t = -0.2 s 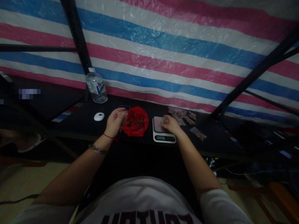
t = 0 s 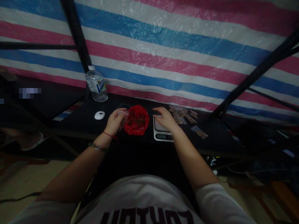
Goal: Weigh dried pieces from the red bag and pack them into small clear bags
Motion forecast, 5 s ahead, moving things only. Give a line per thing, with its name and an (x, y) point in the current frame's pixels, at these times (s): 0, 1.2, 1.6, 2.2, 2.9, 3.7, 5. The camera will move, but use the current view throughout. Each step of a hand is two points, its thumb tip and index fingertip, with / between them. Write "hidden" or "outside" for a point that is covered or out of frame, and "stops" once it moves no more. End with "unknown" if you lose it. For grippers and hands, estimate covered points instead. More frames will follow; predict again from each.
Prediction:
pinch of brown dried pieces: hidden hidden hidden hidden (156, 109) (163, 123) hidden
right hand: (154, 117)/(152, 111) (136, 119)/(136, 119) (131, 124)/(128, 124) (132, 123)/(130, 122) (156, 110)/(154, 109) (167, 116)/(164, 115) (144, 122)/(141, 122)

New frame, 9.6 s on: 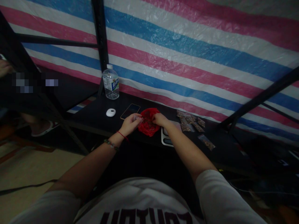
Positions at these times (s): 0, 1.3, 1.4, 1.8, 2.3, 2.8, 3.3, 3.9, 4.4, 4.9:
right hand: (154, 122)/(153, 122) (165, 116)/(162, 117) (157, 117)/(154, 117) (150, 118)/(148, 118) (146, 118)/(143, 117) (143, 120)/(141, 119) (141, 121)/(140, 118) (146, 118)/(144, 116) (178, 122)/(176, 120) (175, 122)/(172, 122)

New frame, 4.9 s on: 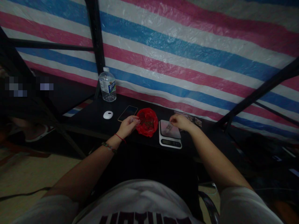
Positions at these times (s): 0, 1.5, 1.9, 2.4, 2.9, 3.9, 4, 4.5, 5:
small clear plastic bag: (135, 121) (133, 120) (133, 119) (136, 124) (135, 124) (136, 122) (134, 121) (137, 126) (138, 131)
left hand: (138, 120)/(138, 119) (136, 119)/(136, 117) (136, 119)/(136, 117) (141, 126)/(141, 123) (140, 126)/(141, 126) (140, 124)/(140, 120) (138, 122)/(138, 118) (141, 128)/(143, 124) (141, 134)/(145, 132)
right hand: (172, 122)/(170, 122) (141, 124)/(138, 124) (139, 124)/(137, 124) (140, 124)/(138, 123) (144, 122)/(140, 122) (173, 124)/(170, 123) (172, 124)/(170, 121) (157, 121)/(153, 121) (147, 127)/(144, 128)

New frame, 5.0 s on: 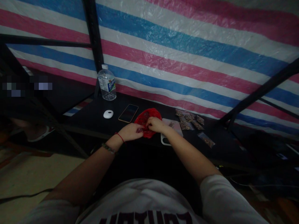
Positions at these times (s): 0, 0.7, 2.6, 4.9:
right hand: (149, 126)/(145, 127) (146, 125)/(142, 126) (145, 124)/(141, 125) (173, 118)/(171, 118)

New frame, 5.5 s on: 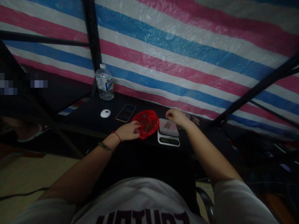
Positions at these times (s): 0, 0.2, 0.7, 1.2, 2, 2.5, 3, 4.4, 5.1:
small clear plastic bag: (136, 131) (138, 132) (137, 133) (136, 131) (136, 131) (134, 122) (133, 119) (137, 123) (137, 124)
left hand: (140, 134)/(143, 128) (142, 136)/(144, 131) (141, 137)/(143, 132) (139, 134)/(141, 131) (139, 134)/(140, 133) (138, 123)/(139, 118) (137, 122)/(136, 113) (139, 127)/(139, 117) (139, 127)/(139, 117)
right hand: (167, 118)/(165, 118) (150, 120)/(146, 121) (145, 126)/(144, 126) (144, 129)/(143, 127) (149, 126)/(145, 125) (173, 119)/(171, 117) (166, 118)/(164, 118) (148, 125)/(145, 124) (149, 125)/(148, 125)

